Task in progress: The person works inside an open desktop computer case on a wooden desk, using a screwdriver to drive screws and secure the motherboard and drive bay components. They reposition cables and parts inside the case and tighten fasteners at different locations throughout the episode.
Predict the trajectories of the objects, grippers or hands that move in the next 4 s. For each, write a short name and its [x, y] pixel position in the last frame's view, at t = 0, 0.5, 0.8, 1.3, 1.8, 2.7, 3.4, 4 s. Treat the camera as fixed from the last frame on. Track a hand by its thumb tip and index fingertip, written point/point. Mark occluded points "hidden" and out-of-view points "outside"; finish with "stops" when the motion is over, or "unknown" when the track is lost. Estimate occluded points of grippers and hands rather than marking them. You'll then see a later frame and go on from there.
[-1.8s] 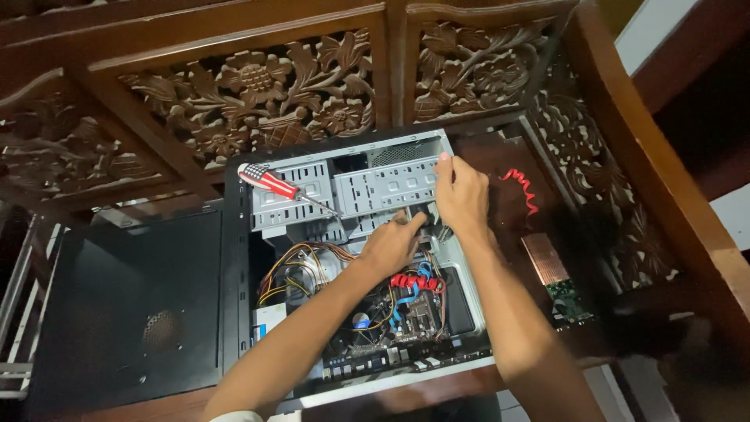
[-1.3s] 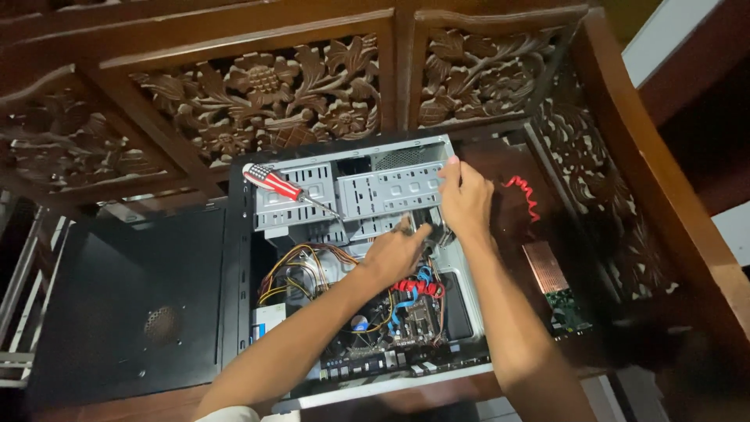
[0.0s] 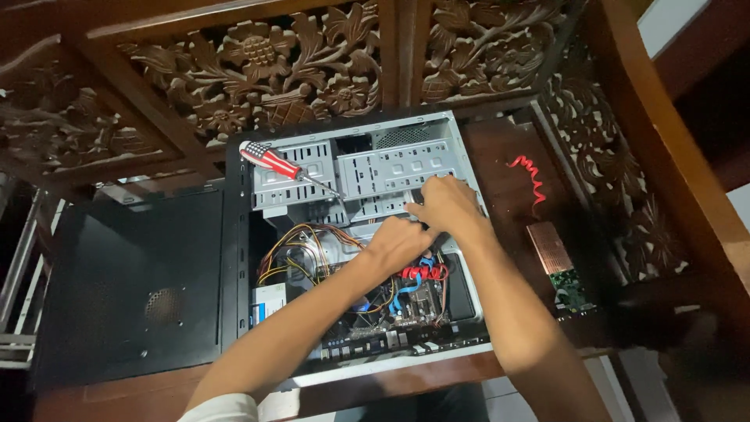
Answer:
hard disk drive: [417, 202] [419, 217] [418, 214] [422, 216] [436, 220] [431, 217] [435, 206] [435, 206]
left hand: [425, 255]/[426, 237] [422, 279]/[428, 266] [417, 284]/[410, 279] [418, 280]/[410, 275] [432, 268]/[413, 266] [443, 257]/[420, 206] [439, 227]/[427, 194] [438, 228]/[425, 189]
right hand: [414, 204]/[430, 214] [420, 195]/[432, 209] [419, 202]/[433, 212] [428, 208]/[443, 216] [439, 214]/[455, 228] [444, 166]/[455, 178] [459, 138]/[463, 161] [453, 147]/[458, 173]

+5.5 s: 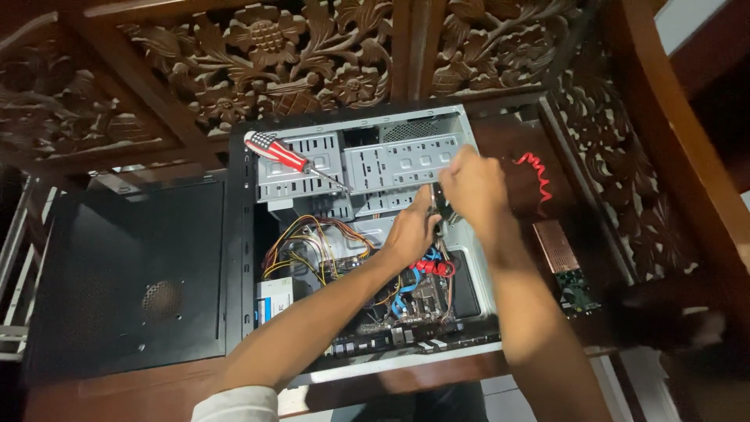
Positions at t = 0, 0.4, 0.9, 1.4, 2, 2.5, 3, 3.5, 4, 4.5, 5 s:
red and white flag-pattern screwdriver: [292, 159] [292, 159] [292, 159] [292, 159] [292, 159] [292, 159] [297, 156] [319, 110] [448, 105] [391, 145] [405, 137]
left hand: [445, 213]/[431, 190] [446, 214]/[428, 185] [460, 183]/[435, 181] [458, 192]/[433, 184] [454, 194]/[430, 185] [453, 192]/[430, 182] [449, 222]/[437, 211] [452, 239]/[431, 238] [338, 155]/[339, 156] stops
right hand: [449, 173]/[457, 174] [462, 143]/[472, 150] [465, 139]/[470, 149] [469, 137]/[470, 149] [467, 136]/[467, 152] [444, 146]/[444, 149] [331, 187]/[335, 171] [355, 145]/[358, 142] [399, 139]/[402, 131] [359, 165]/[359, 152] [370, 155]/[367, 145]

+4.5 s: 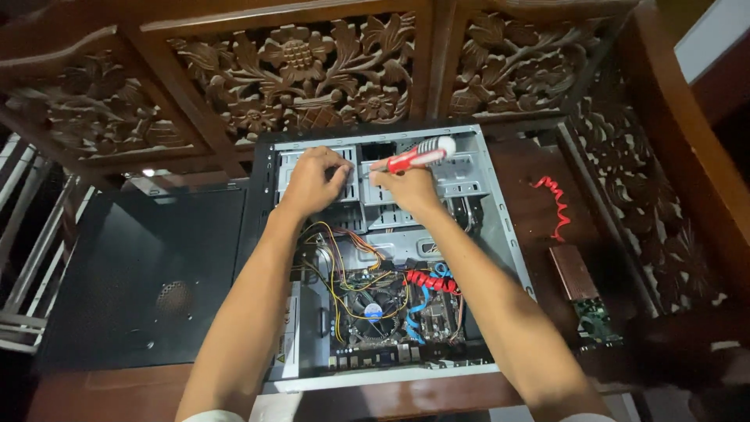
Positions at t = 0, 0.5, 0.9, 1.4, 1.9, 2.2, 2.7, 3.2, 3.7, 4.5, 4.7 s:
red and white flag-pattern screwdriver: [404, 162] [418, 155] [442, 140] [443, 139] [437, 141] [437, 143] [437, 141] [437, 138] [501, 107] [483, 119] [482, 120]
small metal screw: hidden hidden [369, 165] [377, 170] [379, 177] [379, 178] [381, 170] [375, 173] [439, 149] hidden hidden
left hand: [348, 168]/[351, 167] [351, 169]/[355, 165] [367, 176]/[371, 156] [382, 174]/[379, 162] [380, 181]/[379, 173] [381, 184]/[377, 175] [383, 179]/[381, 165] [392, 179]/[391, 160] [424, 209]/[423, 202] [443, 252]/[460, 224] [443, 252]/[460, 223]
right hand: [373, 179]/[373, 167] [383, 170]/[381, 161] [398, 159]/[398, 153] [393, 159]/[396, 154] [389, 169]/[391, 163] [390, 170]/[392, 164] [389, 167]/[392, 162] [390, 163]/[392, 159] [459, 135]/[459, 135] [462, 148]/[461, 145] [459, 148]/[460, 146]

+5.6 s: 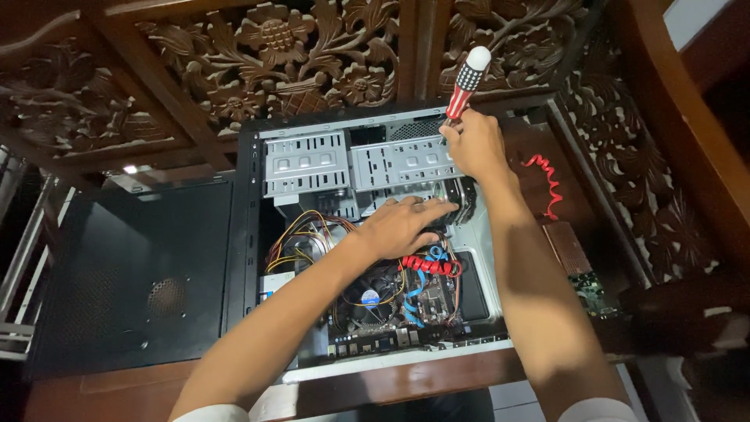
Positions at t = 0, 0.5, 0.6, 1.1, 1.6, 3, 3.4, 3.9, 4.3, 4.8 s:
red and white flag-pattern screwdriver: [459, 100] [453, 95] [452, 95] [445, 91] [454, 81] [455, 99] [459, 99] [457, 102] [459, 100] [463, 98]
right hand: [446, 129]/[454, 130] [439, 129]/[448, 123] [442, 129]/[450, 120] [434, 127]/[450, 112] [445, 126]/[449, 122] [440, 130]/[451, 124] [437, 129]/[455, 123] [438, 123]/[450, 125] [433, 103]/[454, 112] [449, 106]/[484, 73]

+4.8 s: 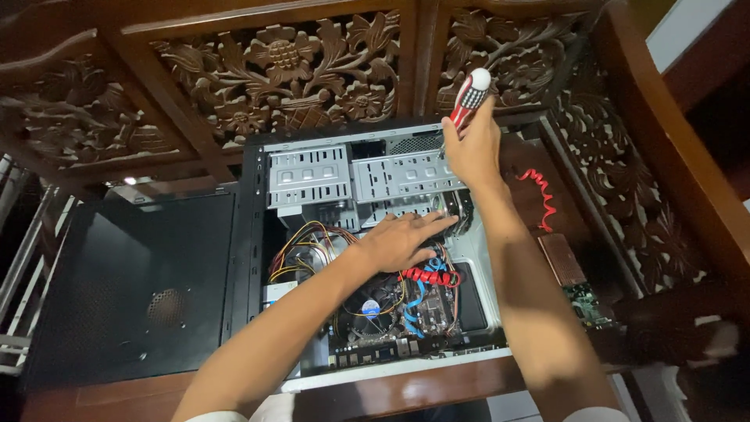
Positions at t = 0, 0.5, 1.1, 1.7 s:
right hand: [447, 123]/[480, 92] [453, 96]/[468, 63] [447, 84]/[470, 76] [452, 96]/[466, 71]

